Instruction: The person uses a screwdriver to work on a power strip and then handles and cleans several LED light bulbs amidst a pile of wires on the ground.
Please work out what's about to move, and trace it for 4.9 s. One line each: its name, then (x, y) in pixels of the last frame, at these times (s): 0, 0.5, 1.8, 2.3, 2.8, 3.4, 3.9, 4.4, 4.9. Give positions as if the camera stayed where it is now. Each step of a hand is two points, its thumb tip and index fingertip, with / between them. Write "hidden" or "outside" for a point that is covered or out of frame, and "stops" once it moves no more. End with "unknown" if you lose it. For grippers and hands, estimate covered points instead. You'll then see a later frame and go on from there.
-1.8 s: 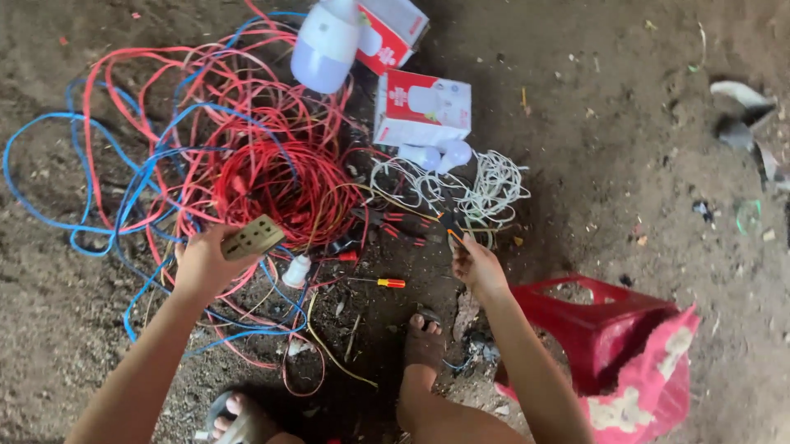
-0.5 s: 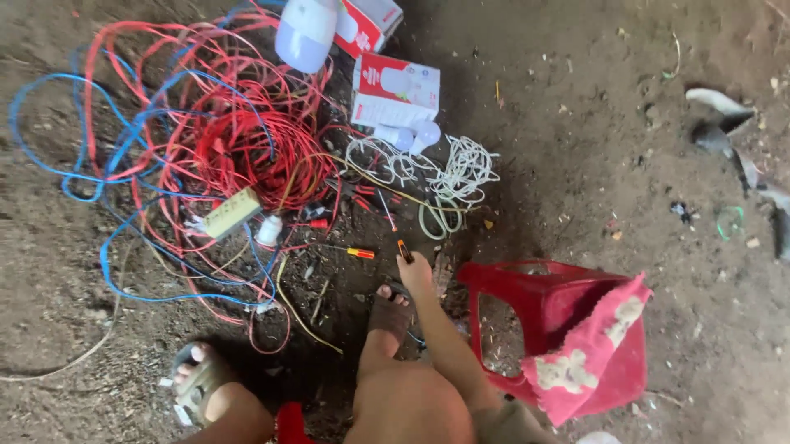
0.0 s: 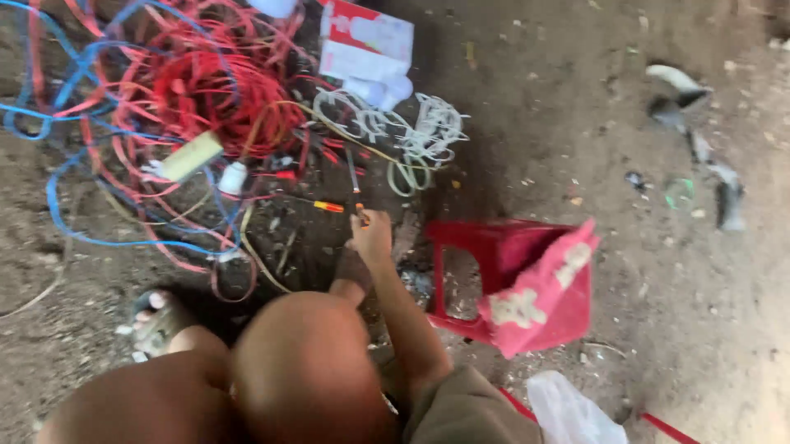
cream power strip: (190, 157) (190, 157) (190, 157) (190, 157) (190, 157) (190, 157) (167, 153) hidden hidden
orange and black screwdriver: (358, 200) (344, 209) stops
red patterned cloth: (541, 291) (546, 278) (456, 172) outside (386, 138) (361, 146) (369, 142) (395, 150) (409, 162)
right hand: (357, 222)/(364, 218) (542, 258)/(571, 255) (469, 181)/(489, 153) outside (415, 123)/(432, 113) (383, 128)/(384, 121) (407, 109)/(400, 116) (421, 123)/(412, 130) (437, 150)/(434, 154)

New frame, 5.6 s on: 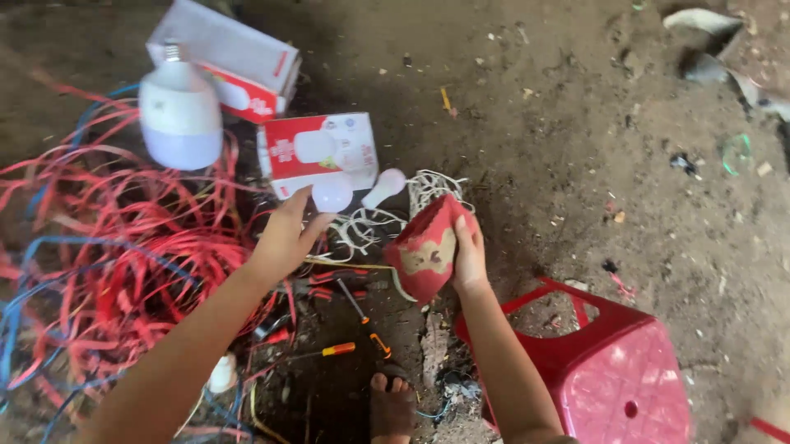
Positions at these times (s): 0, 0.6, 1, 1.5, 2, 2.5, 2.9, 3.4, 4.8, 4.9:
red patterned cloth: (428, 252) (233, 383) outside (190, 440) (228, 425) (168, 433) outside outside (300, 399) (305, 395)
small white LED bulb: (330, 195) (176, 376) outside outside (162, 426) (139, 414) (140, 429) outside outside outside
left hand: (332, 215)/(318, 189) (126, 432)/(188, 387) outside outside outside outside/(123, 441) outside/(117, 440) outside outside outside
right hand: (457, 217)/(460, 209) (228, 340)/(214, 308) outside/(118, 404) (175, 361)/(142, 352) (171, 361)/(198, 319) (146, 408)/(141, 385) outside/(94, 441) outside/(146, 398) (264, 393)/(245, 382) (260, 383)/(241, 372)

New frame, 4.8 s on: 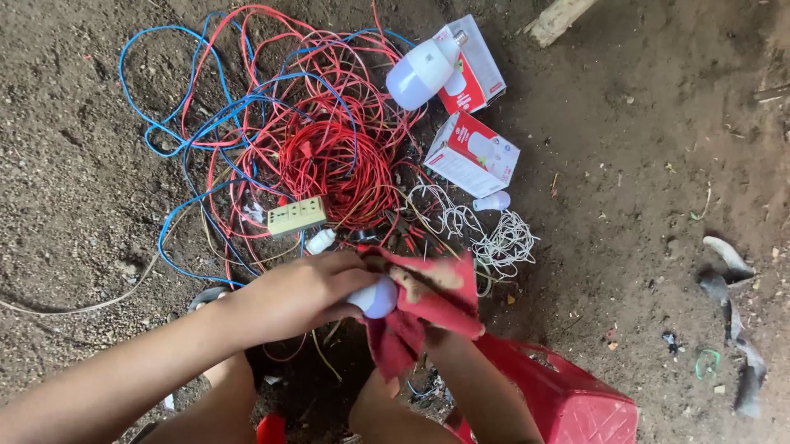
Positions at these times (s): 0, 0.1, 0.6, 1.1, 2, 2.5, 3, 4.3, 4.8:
red patterned cloth: (417, 302) (417, 303) (393, 291) (400, 304) (384, 301) (390, 298) (366, 311) (353, 286) (368, 271)
small white LED bulb: (373, 296) (373, 285) (355, 273) (369, 283) (358, 265) (350, 281) (336, 282) (344, 222) (342, 230)
left hand: (363, 311)/(374, 279) (358, 306)/(369, 273) (356, 298)/(351, 261) (368, 306)/(371, 268) (350, 285)/(350, 256) (356, 302)/(352, 269) (337, 294)/(335, 276) (344, 241)/(343, 222) (335, 246)/(347, 207)
right hand: (393, 281)/(383, 265) (390, 273)/(378, 258) (370, 326)/(393, 251) (390, 325)/(403, 264) (378, 305)/(396, 238) (377, 326)/(390, 262) (355, 320)/(367, 257) (356, 269)/(368, 240) (357, 286)/(377, 247)

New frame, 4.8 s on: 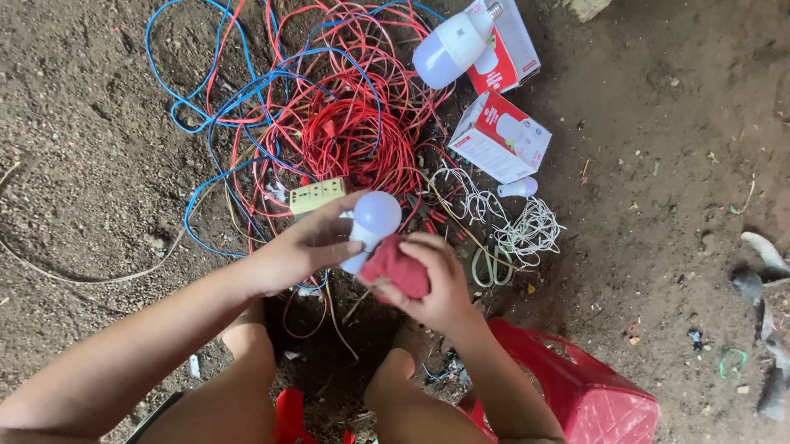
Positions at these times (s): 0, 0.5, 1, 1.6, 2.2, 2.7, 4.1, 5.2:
red patterned cloth: (395, 268) (406, 256) (419, 253) (401, 274) (400, 266) (404, 261) (395, 274) (374, 293)
small white LED bulb: (372, 224) (363, 225) (370, 245) (371, 233) (366, 227) (366, 236) (371, 230) (359, 238)
left hand: (365, 242)/(378, 201) (367, 231)/(374, 216) (372, 246)/(381, 231) (362, 222)/(373, 212) (384, 256)/(369, 200) (376, 268)/(370, 206) (365, 262)/(370, 207) (356, 259)/(362, 203)
right hand: (383, 282)/(406, 243) (403, 243)/(422, 227) (418, 242)/(435, 220) (419, 233)/(423, 216) (392, 255)/(392, 234) (402, 257)/(392, 244) (410, 251)/(414, 232) (382, 277)/(393, 251)

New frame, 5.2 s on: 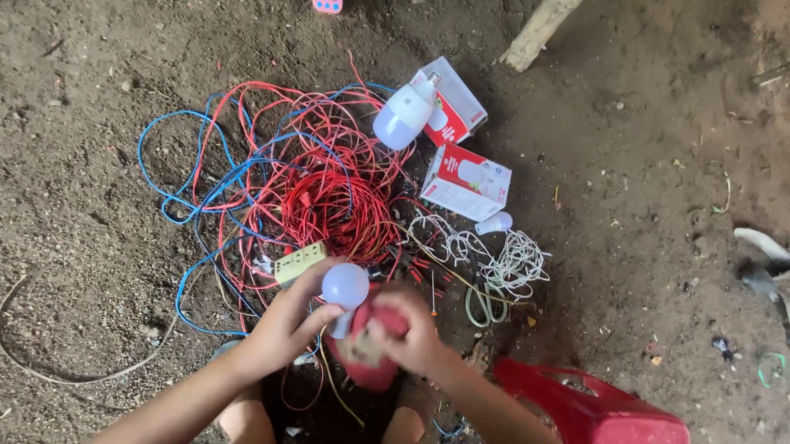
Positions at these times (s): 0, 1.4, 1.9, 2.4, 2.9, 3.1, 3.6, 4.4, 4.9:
red patterned cloth: (368, 342) (361, 344) (370, 349) (371, 342) (355, 360) (374, 351) (373, 348) (389, 353) (384, 338)
small white LED bulb: (343, 292) (335, 290) (335, 288) (341, 295) (329, 284) (333, 287) (345, 299) (340, 279) (350, 295)
left hand: (342, 311)/(342, 262) (341, 313)/(344, 272) (330, 307)/(335, 267) (344, 319)/(341, 272) (325, 300)/(329, 260) (325, 297)/(329, 256) (346, 321)/(347, 286) (326, 293)/(335, 263) (349, 309)/(362, 297)
right hand: (374, 326)/(378, 300) (368, 316)/(374, 285) (366, 334)/(367, 303) (375, 318)/(381, 286) (351, 363)/(349, 332) (373, 336)/(376, 308) (384, 315)/(385, 286) (385, 332)/(386, 304) (387, 307)/(390, 278)

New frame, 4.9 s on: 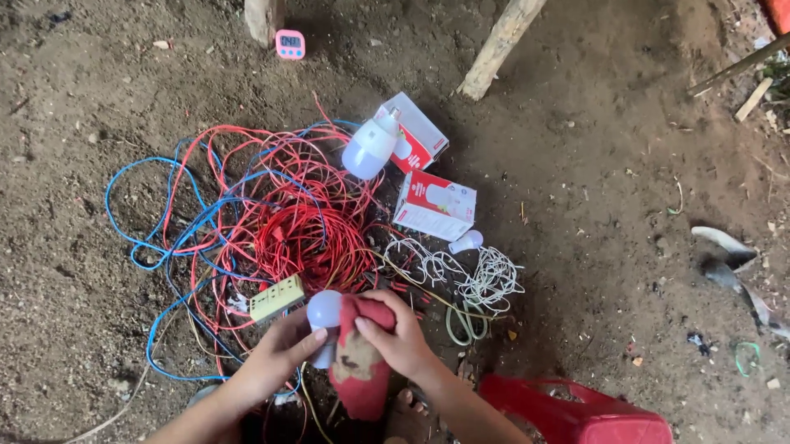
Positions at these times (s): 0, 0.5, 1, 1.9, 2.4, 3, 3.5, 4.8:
red patterned cloth: (360, 356) (354, 378) (357, 356) (369, 340) (367, 340) (353, 374) (363, 400) (416, 340)
small white LED bulb: (325, 318) (311, 312) (327, 320) (331, 321) (326, 307) (297, 307) (290, 309) (408, 236)
left hand: (324, 331)/(337, 319) (305, 317)/(314, 292) (323, 333)/(323, 297) (341, 340)/(331, 301) (318, 310)/(324, 282) (290, 292)/(293, 274) (287, 296)/(294, 279) (416, 248)/(406, 223)
right hand: (361, 326)/(363, 298) (351, 356)/(347, 331) (361, 325)/(365, 297) (362, 318)/(372, 290) (361, 312)/(371, 285) (342, 358)/(346, 332) (350, 384)/(351, 361) (413, 320)/(414, 312)

